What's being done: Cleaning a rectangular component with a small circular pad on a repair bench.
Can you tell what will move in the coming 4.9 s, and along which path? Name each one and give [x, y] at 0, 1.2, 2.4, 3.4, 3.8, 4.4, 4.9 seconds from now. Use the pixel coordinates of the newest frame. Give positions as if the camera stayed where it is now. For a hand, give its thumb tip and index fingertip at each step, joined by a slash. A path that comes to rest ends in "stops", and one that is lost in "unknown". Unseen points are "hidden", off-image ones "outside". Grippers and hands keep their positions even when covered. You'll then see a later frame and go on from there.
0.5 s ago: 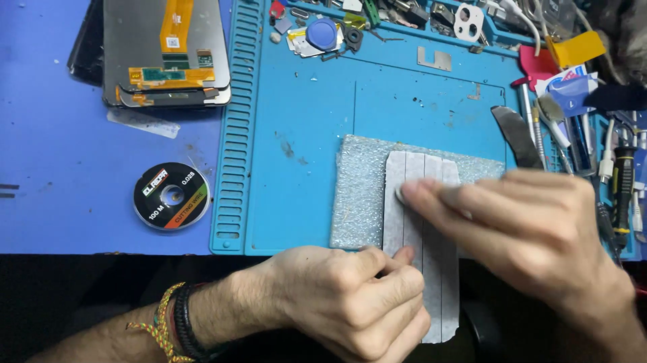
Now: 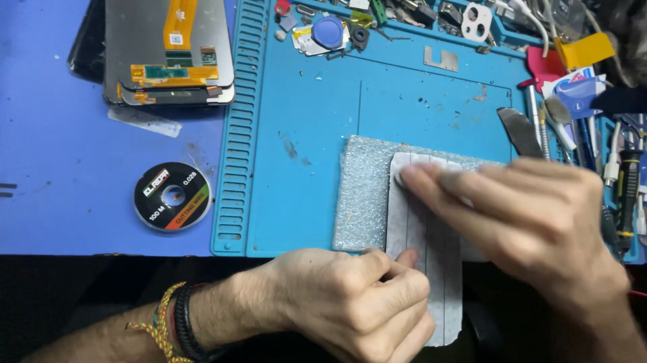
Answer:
rectangular component with lined white covering: [425, 249] [423, 247] [423, 247] [421, 249] [423, 244] [457, 256] [437, 251]
small circular cleaning pad: [403, 178] [397, 192] [388, 167] hidden hidden [496, 205] [445, 207]
left hand: [423, 273]/[390, 309] [418, 261]/[389, 307] [418, 261]/[390, 306] [415, 256]/[389, 308] [425, 284]/[391, 308] [451, 278]/[442, 276] [391, 259]/[436, 183]
right hand: [430, 180]/[410, 168] [426, 204]/[402, 178] [420, 184]/[396, 168] [449, 225]/[462, 216] [429, 208]/[414, 174] [502, 207]/[519, 185] [471, 228]/[448, 215]

